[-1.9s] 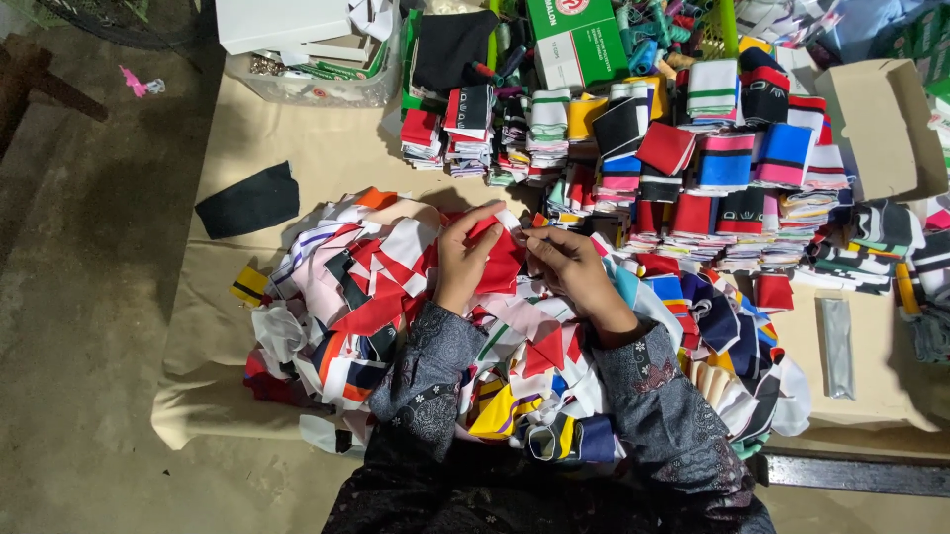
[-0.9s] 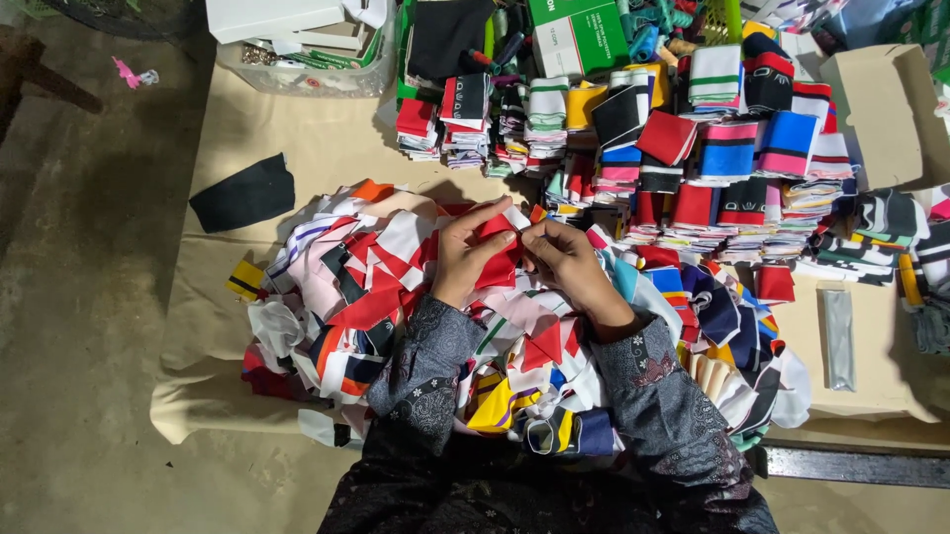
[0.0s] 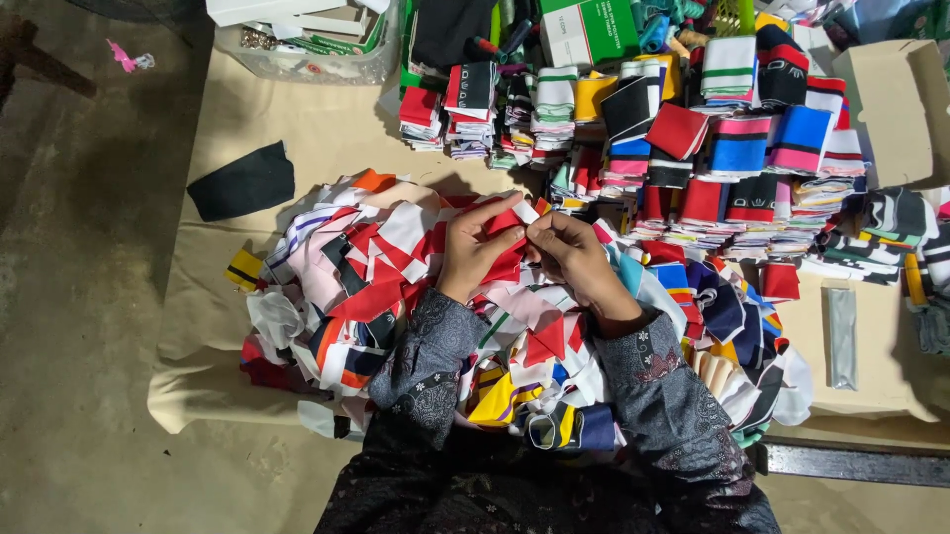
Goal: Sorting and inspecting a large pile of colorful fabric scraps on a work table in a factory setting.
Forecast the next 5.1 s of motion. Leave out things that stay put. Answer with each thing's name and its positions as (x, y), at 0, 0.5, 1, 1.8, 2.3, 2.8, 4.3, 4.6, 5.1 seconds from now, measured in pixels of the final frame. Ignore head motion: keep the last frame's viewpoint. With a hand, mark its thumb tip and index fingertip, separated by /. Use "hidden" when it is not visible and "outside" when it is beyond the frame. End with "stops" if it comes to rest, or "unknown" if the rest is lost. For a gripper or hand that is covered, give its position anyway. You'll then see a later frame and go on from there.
left hand: (527, 233)/(521, 196) (527, 231)/(520, 190) (518, 217)/(520, 200) (521, 223)/(524, 199) (527, 230)/(527, 199) (529, 236)/(530, 199) (513, 215)/(515, 196) (519, 225)/(517, 195) (524, 229)/(519, 194)

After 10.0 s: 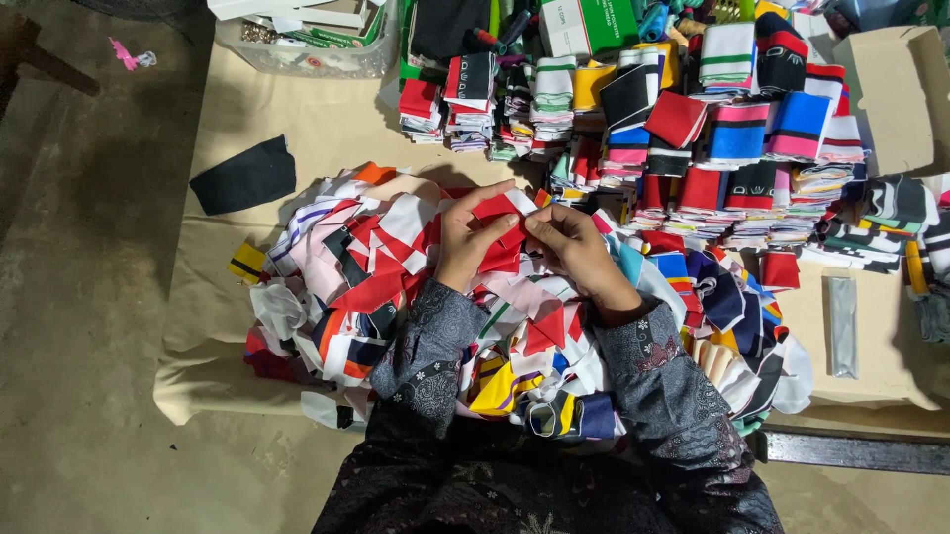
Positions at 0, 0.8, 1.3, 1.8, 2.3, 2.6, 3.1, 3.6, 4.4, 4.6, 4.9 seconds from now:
left hand: (519, 217)/(512, 181) (524, 223)/(518, 182) (525, 221)/(518, 182) (474, 188)/(478, 168) (495, 198)/(504, 181) (494, 197)/(502, 179) (488, 195)/(493, 178) (500, 200)/(501, 180) (506, 207)/(511, 188) stops
right hand: (524, 219)/(522, 227) (524, 217)/(522, 225) (525, 216)/(523, 225) (545, 206)/(542, 210) (515, 230)/(518, 235) (519, 234)/(521, 237) (520, 214)/(530, 237) (516, 228)/(525, 239) (516, 232)/(522, 237) (515, 232)/(521, 240) (524, 227)/(531, 241)

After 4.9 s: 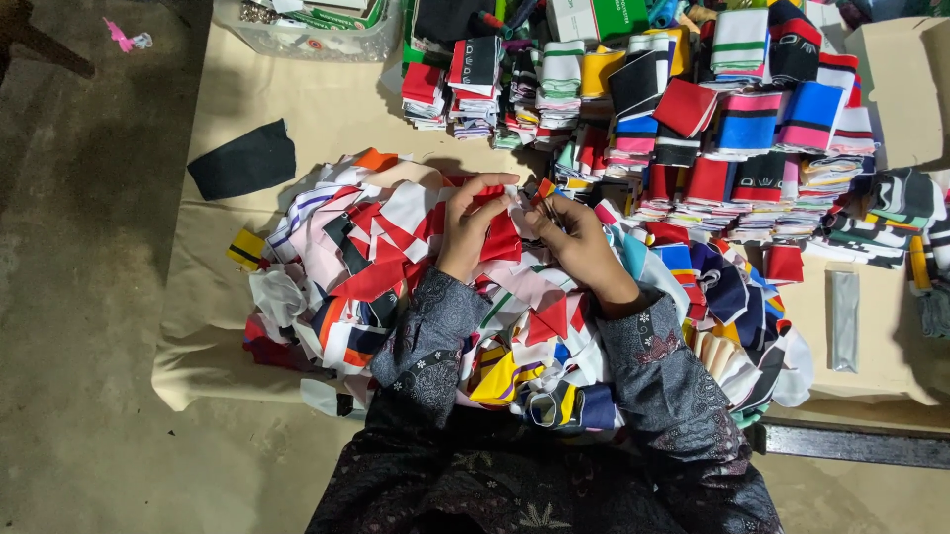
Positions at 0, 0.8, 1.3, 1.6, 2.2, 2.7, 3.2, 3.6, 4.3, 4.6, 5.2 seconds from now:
right hand: (527, 218)/(533, 232) (526, 216)/(533, 233) (526, 213)/(533, 232) (524, 215)/(531, 232) (525, 213)/(533, 227) (526, 213)/(530, 232) (527, 212)/(529, 184) (520, 219)/(522, 219) (523, 219)/(528, 225) stops

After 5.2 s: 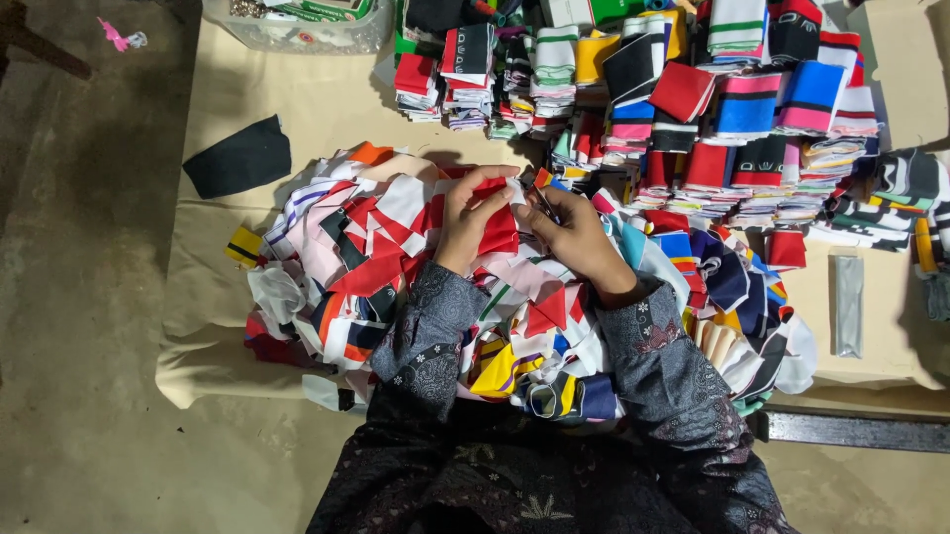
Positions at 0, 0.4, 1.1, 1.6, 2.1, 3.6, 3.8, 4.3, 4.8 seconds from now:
red and white fabric strip: (499, 221) (501, 220) (510, 236) (514, 224) (502, 217) (526, 255) (528, 277) (514, 251) (514, 293)
small black thread snips: (545, 203) (547, 204) (554, 248) (583, 188) (550, 231) (585, 244) (598, 258) (628, 290) (625, 328)
left hand: (513, 189)/(516, 172) (512, 184)/(517, 170) (509, 188)/(518, 161) (520, 201)/(534, 181) (500, 182)/(502, 157) (476, 259)/(496, 294) (511, 253)/(549, 274) (456, 219)/(463, 212) (430, 243)/(414, 189)
right hand: (517, 209)/(524, 218) (517, 209)/(523, 216) (531, 288)/(555, 282) (533, 192)/(568, 147) (513, 250)/(541, 258) (536, 267)/(540, 215) (541, 330)/(514, 253) (586, 300)/(582, 276) (586, 349)/(597, 359)

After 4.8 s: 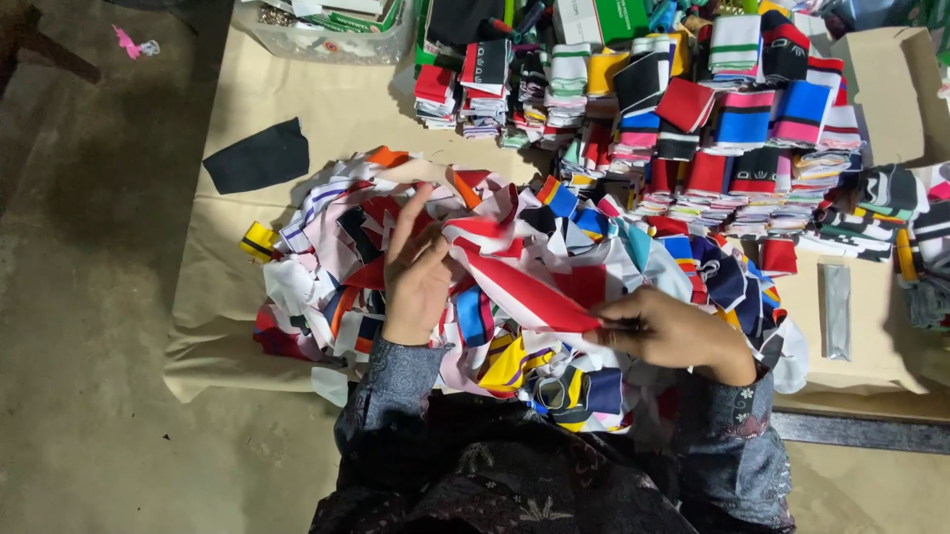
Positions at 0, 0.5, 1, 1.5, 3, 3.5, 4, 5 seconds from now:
red and white fabric strip: (520, 288) (546, 259) (560, 295) (540, 254) (540, 269) (515, 245) (517, 235) (523, 207)
small black thread snips: (623, 322) (637, 291) (655, 251) (582, 299) (630, 283) (770, 259) (658, 275) hidden
left hand: (442, 239)/(427, 190) (479, 267)/(490, 242) (538, 336)/(497, 348) (512, 290)/(545, 280) (526, 241)/(553, 222) (495, 237)/(510, 203) (502, 216)/(524, 202) (511, 180)/(530, 173)
right hand: (587, 341)/(597, 351) (631, 264)/(619, 266) (599, 266)/(593, 255) (533, 301)/(537, 283) (575, 295)/(562, 255) (726, 263)/(719, 264) (629, 292)/(629, 279) (553, 178)/(542, 202)

